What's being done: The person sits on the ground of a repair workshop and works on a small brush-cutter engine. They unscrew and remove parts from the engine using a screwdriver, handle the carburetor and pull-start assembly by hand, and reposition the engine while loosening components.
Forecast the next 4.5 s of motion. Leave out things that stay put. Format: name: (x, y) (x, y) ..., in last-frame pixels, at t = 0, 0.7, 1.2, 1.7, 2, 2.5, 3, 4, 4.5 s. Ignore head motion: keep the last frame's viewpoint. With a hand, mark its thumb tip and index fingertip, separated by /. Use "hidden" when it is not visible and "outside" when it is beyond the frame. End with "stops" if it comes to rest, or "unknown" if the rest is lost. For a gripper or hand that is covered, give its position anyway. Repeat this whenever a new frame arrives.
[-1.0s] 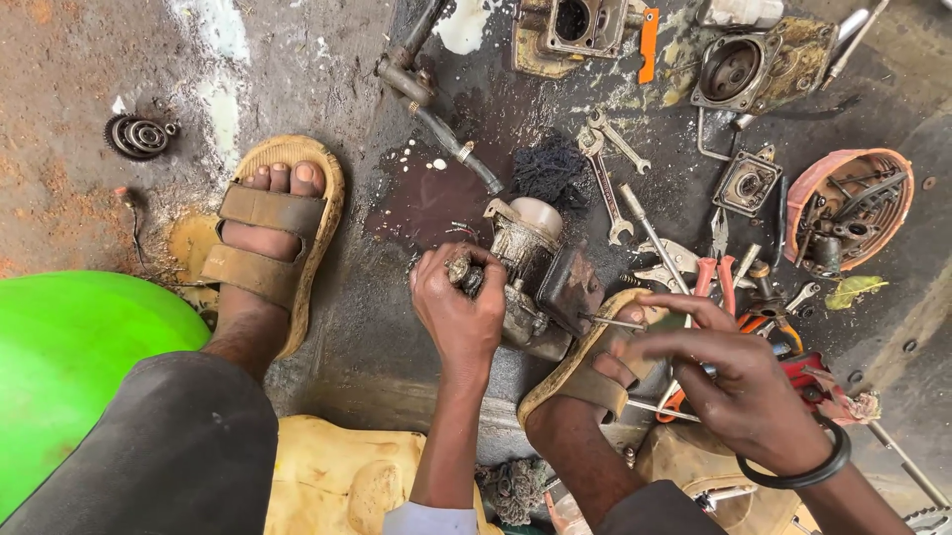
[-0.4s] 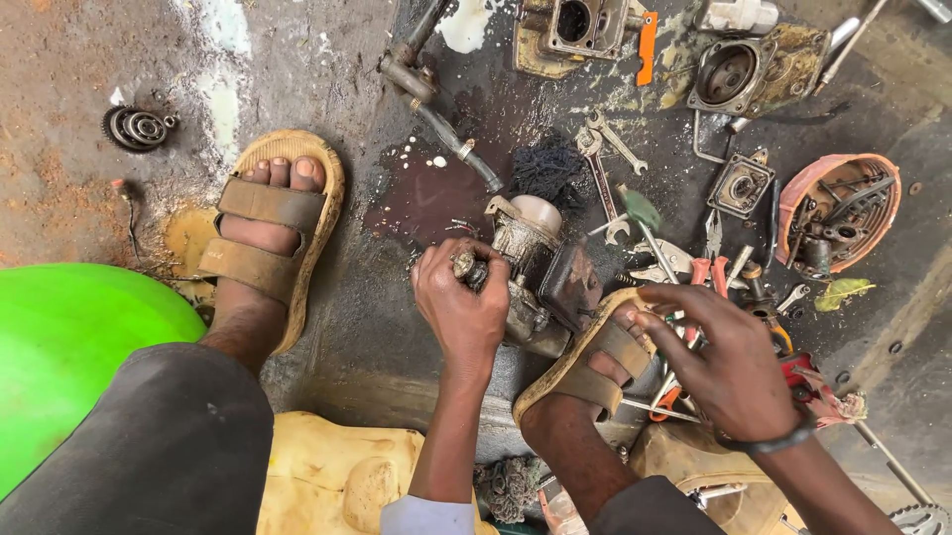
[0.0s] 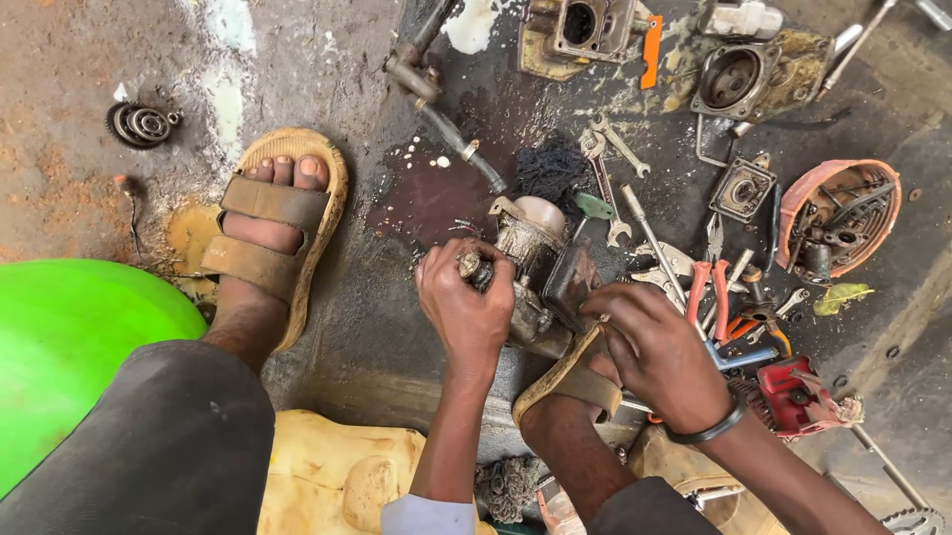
small brush-cutter engine: (533, 278) (537, 276) (538, 275) (539, 275) (538, 274) (530, 274) (532, 275) (511, 287) (499, 290)
long engine bolt: hidden hidden (600, 315) (597, 312) (598, 312) (808, 250) hidden hidden hidden
left hand: (501, 260)/(496, 260) (496, 260)/(494, 259) (496, 258)/(495, 255) (494, 259)/(497, 257) (495, 258)/(497, 257) (483, 259)/(487, 260) (488, 258)/(492, 259) (467, 260)/(476, 260) (450, 263)/(460, 262)
right hand: (603, 330)/(585, 311) (608, 330)/(596, 311) (595, 330)/(601, 306) (670, 320)/(670, 310) (610, 336)/(617, 303) (829, 238)/(835, 233) (709, 260)/(711, 247) (674, 303)/(700, 273) (573, 220)/(595, 200)

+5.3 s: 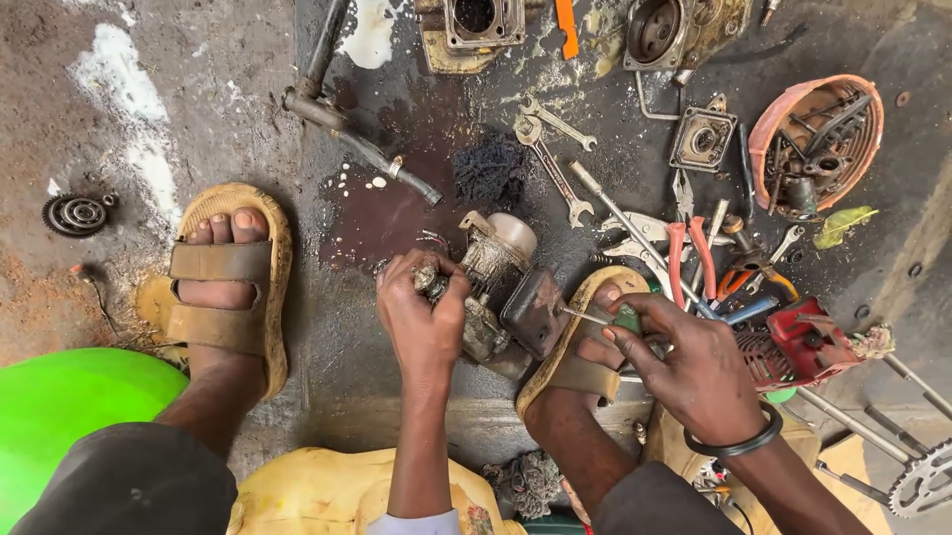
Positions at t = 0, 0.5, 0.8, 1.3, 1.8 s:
green-handled screwdriver: (613, 320) (600, 328) (591, 333) (585, 324) (611, 361)
left hand: (459, 279)/(455, 276) (461, 277)/(455, 277) (458, 274)/(450, 273) (440, 281)/(438, 277) (457, 272)/(373, 229)
right hand: (614, 339)/(624, 303) (609, 347)/(612, 309) (613, 358)/(609, 319) (603, 334)/(609, 301) (553, 377)/(555, 342)

